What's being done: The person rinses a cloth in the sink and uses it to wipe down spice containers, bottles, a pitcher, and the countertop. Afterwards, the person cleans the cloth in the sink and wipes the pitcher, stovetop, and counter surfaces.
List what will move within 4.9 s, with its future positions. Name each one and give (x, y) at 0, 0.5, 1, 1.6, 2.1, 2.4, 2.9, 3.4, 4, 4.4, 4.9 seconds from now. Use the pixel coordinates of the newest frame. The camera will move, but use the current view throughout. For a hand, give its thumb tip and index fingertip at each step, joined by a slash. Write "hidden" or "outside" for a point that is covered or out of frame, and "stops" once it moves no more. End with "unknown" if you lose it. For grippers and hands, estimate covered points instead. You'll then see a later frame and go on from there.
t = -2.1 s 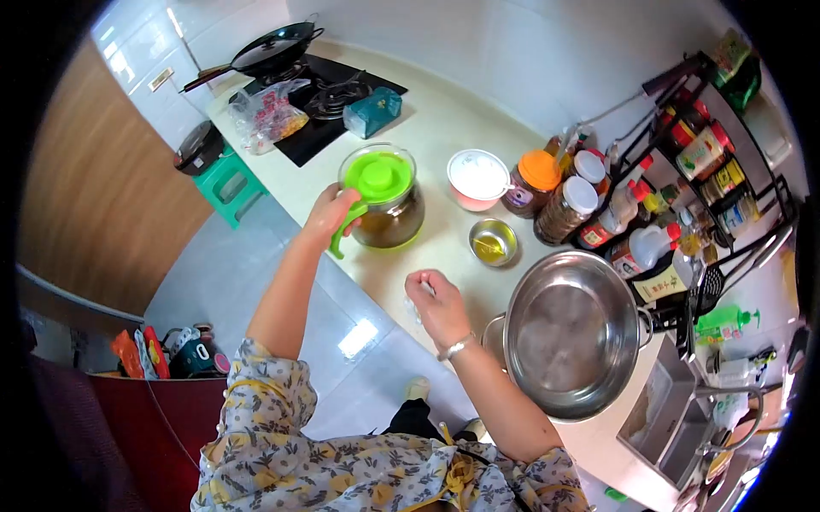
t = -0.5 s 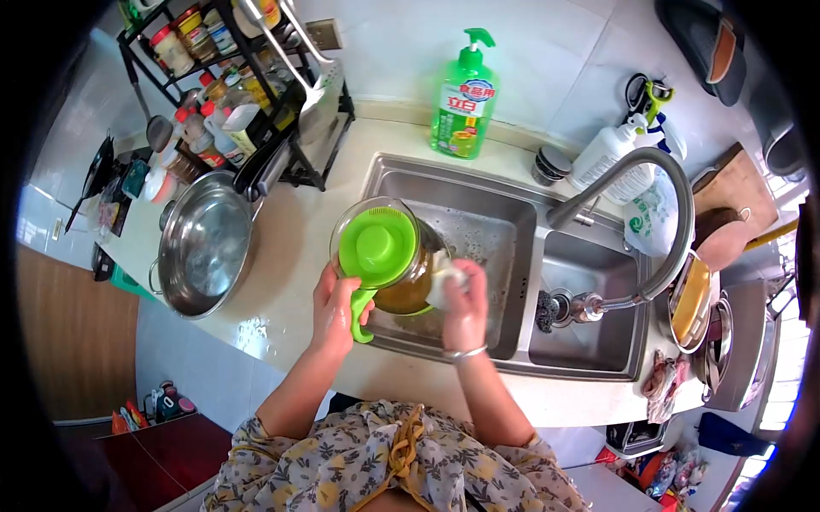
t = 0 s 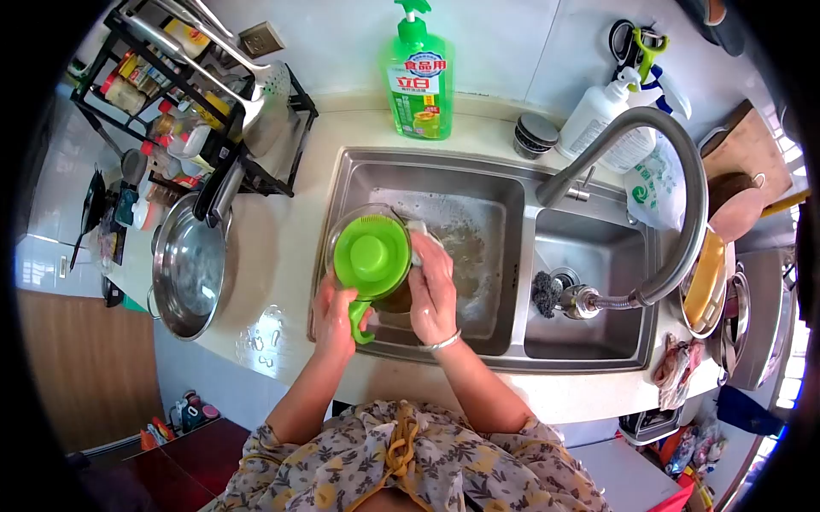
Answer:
glass pitcher with green lid and handle: (377, 264) (382, 253) (385, 238) (393, 250) (389, 237) (386, 241) (410, 291) (400, 274) (416, 297) (410, 297) (410, 288)
small white cloth: (418, 239) (416, 242) (414, 244) (408, 252) (404, 258) (423, 236) (431, 241) (439, 247) (447, 261) (441, 254) (438, 235)
left hand: (353, 290)/(349, 260) (347, 277)/(347, 268) (367, 261)/(364, 248) (359, 270)/(374, 273) (366, 262)/(371, 256) (371, 266)/(375, 258) (367, 308)/(375, 266) (364, 292)/(371, 250) (375, 306)/(392, 269) (374, 306)/(397, 271) (371, 291)/(389, 253)
right hand: (421, 269)/(414, 238) (461, 263)/(462, 253) (403, 266)/(404, 243) (462, 256)/(466, 250) (406, 280)/(408, 262) (427, 249)/(423, 234) (457, 254)/(459, 247) (442, 271)/(437, 244) (451, 261)/(450, 258) (451, 269)/(439, 255) (450, 257)/(448, 258)

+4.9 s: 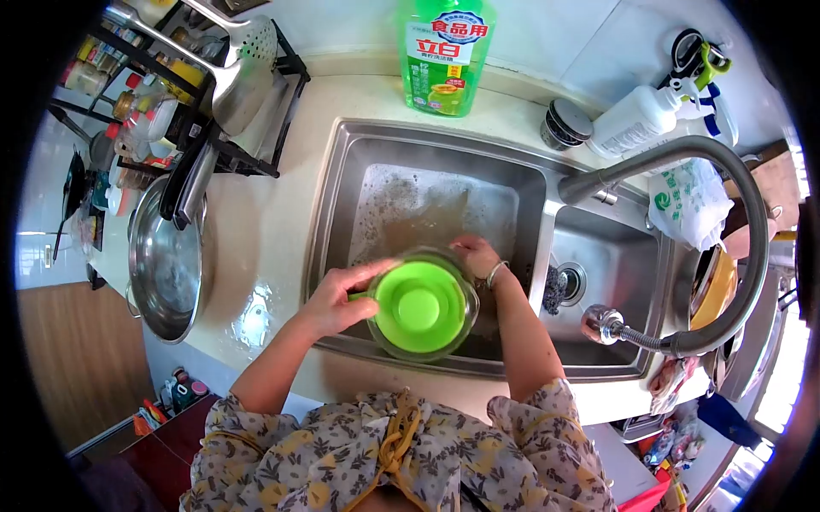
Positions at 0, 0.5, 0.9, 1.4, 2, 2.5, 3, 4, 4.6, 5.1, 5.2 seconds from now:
glass pitcher with green lid and handle: (420, 301) (406, 248) (412, 248) (392, 239) (407, 231) (404, 234) (406, 231) (410, 243) (425, 284) stops
small white cloth: (451, 232) (448, 210) (432, 276) (423, 278) (412, 281) (427, 305) (423, 279) (441, 269) (478, 251) (478, 283) (474, 283)
left hand: (374, 304)/(396, 258) (355, 268)/(357, 219) (378, 276)/(375, 240) (365, 269)/(363, 253) (387, 263)/(381, 244) (382, 260)/(391, 255) (386, 262)/(383, 247) (380, 276)/(377, 243) (371, 294)/(396, 239) (394, 292)/(391, 260) (393, 291)/(392, 256)
right hand: (457, 248)/(453, 247) (461, 214)/(446, 205) (425, 296)/(433, 269) (461, 268)/(465, 262) (409, 297)/(408, 288) (435, 320)/(430, 315) (416, 280)/(416, 269) (446, 258)/(451, 249) (477, 231)/(456, 232) (478, 259)/(466, 259) (473, 260)/(463, 264)

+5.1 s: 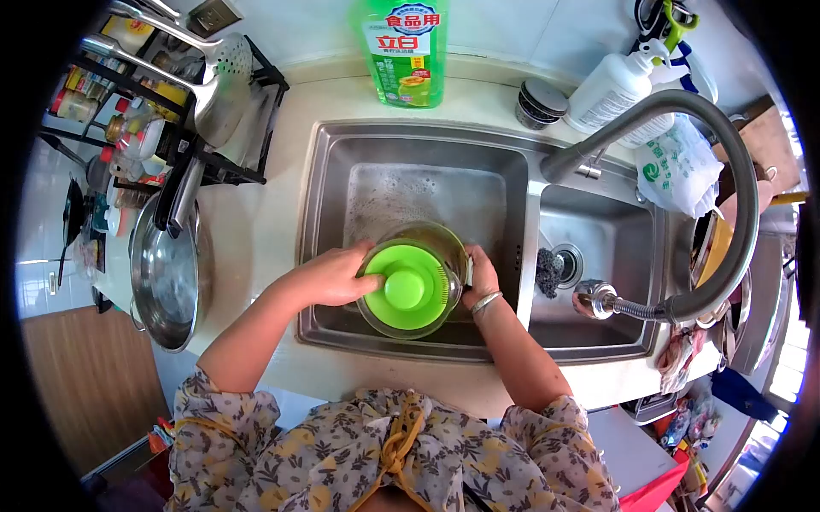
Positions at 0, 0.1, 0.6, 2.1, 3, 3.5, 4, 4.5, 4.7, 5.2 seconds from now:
glass pitcher with green lid and handle: (411, 278) (410, 276) (400, 293) (403, 301) (409, 302) (414, 310) (409, 299) (397, 294) (389, 295) (397, 281)
small white cloth: (468, 270) (464, 271) (455, 259) (394, 240) (404, 229) (405, 255) (406, 290) (438, 319) (468, 271) (433, 246)
left hand: (378, 282)/(375, 251) (377, 281)/(376, 248) (373, 296)/(366, 262) (385, 311)/(377, 291) (384, 313)/(375, 293) (392, 316)/(388, 284) (378, 313)/(373, 283) (363, 307)/(349, 278) (353, 302)/(337, 274) (361, 279)/(344, 260)
right hand: (466, 246)/(454, 247) (461, 248)/(451, 252) (456, 251)/(457, 245) (401, 239)/(392, 234) (406, 217)/(396, 214) (415, 279)/(398, 269) (417, 304)/(396, 290) (456, 327)/(446, 324) (477, 280)/(467, 274) (427, 226)/(418, 223)

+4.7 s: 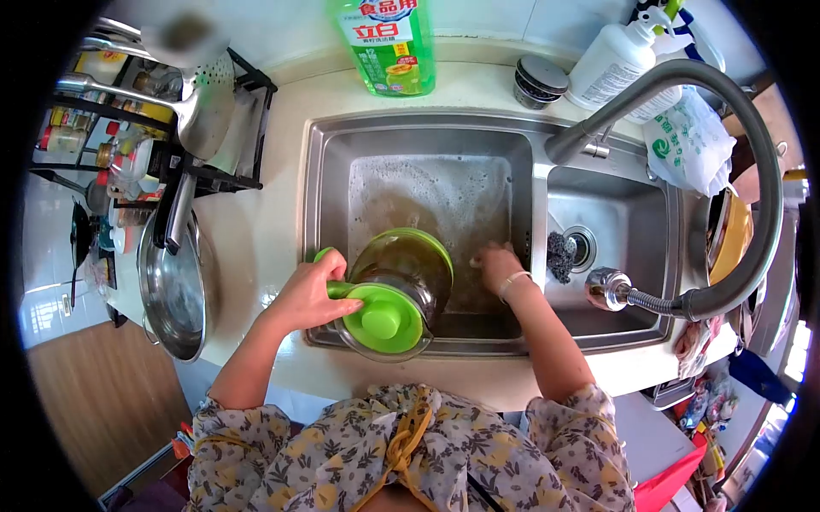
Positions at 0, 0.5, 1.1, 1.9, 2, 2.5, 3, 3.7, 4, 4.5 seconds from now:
glass pitcher with green lid and handle: (393, 294) (399, 277) (395, 237) (315, 227) (302, 236) (308, 253) (255, 271) (242, 295) stops
small white cloth: (477, 261) (434, 240) (472, 276) hidden hidden hidden (382, 281) (405, 263) (415, 256) (427, 246)
left hand: (357, 304)/(338, 276) (363, 280)/(345, 261) (347, 267)/(353, 265) (270, 282)/(296, 283) (257, 291)/(283, 291) (265, 309)/(285, 311) (224, 325)/(238, 325) (212, 340)/(225, 339) (213, 345)/(224, 341) (228, 388)/(209, 375)
right hand: (487, 269)/(476, 264) (426, 220)/(417, 217) (480, 235)/(485, 233) (474, 223)/(467, 236) (464, 230)/(461, 236) (441, 224)/(436, 242) (383, 274)/(372, 265) (441, 267)/(444, 258) (446, 257)/(446, 251) (437, 238)/(428, 227)

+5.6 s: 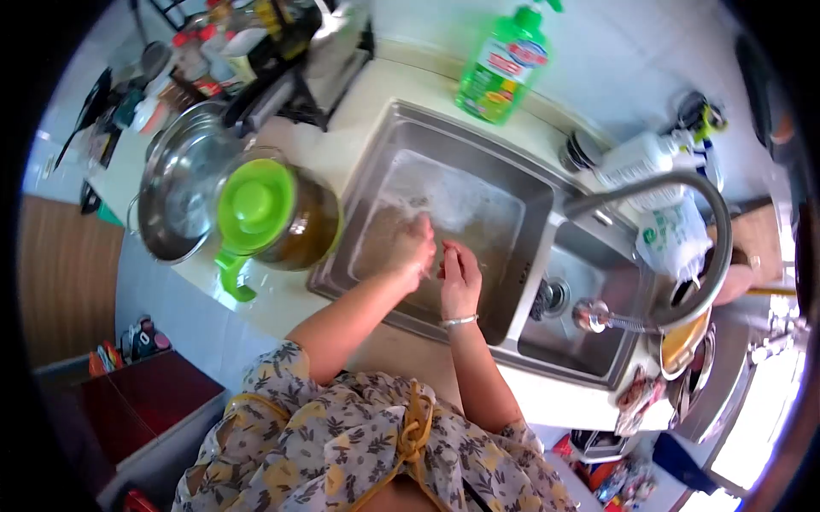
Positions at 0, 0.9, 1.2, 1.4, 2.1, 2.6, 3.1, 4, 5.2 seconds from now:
small white cloth: (436, 262) (344, 270) (307, 231) (293, 232) (321, 160) (291, 231) (317, 174) (318, 199) (546, 326)
left hand: (423, 213)/(427, 236) (310, 285)/(302, 270) (243, 281)/(220, 267) (235, 259)/(204, 237) (225, 244)/(225, 213) (235, 251)/(223, 223) (212, 264)/(222, 241) (219, 254)/(223, 230) (428, 355)/(442, 331)
right hand: (451, 252)/(446, 244) (393, 231)/(391, 224) (325, 209)/(323, 192) (301, 231)/(300, 205) (318, 181)/(315, 166) (288, 259)/(280, 234) (312, 180)/(302, 177) (305, 223)/(304, 204) (572, 301)/(565, 293)

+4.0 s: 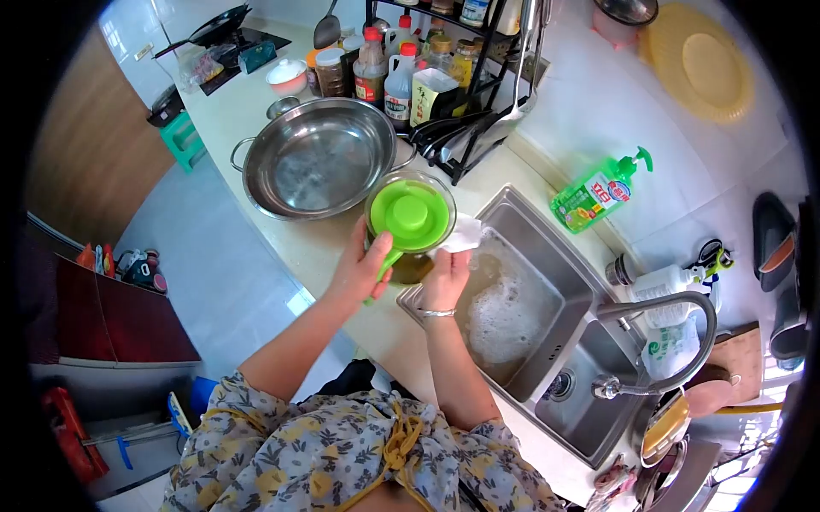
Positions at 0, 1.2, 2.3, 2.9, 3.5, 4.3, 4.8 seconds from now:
small white cloth: (463, 234) (566, 393) hidden hidden hidden (550, 360) (522, 324)
left hand: (390, 233)/(382, 217) (512, 373)/(529, 357) (579, 361)/(576, 358) (586, 366)/(589, 364) (585, 368)/(586, 366) (554, 358)/(549, 351) (498, 326)/(496, 316)
right hand: (445, 247)/(447, 233) (591, 377)/(586, 371) (582, 374)/(583, 366) (576, 369)/(584, 357) (645, 325)/(638, 316) (550, 371)/(553, 359) (537, 322)/(533, 322)

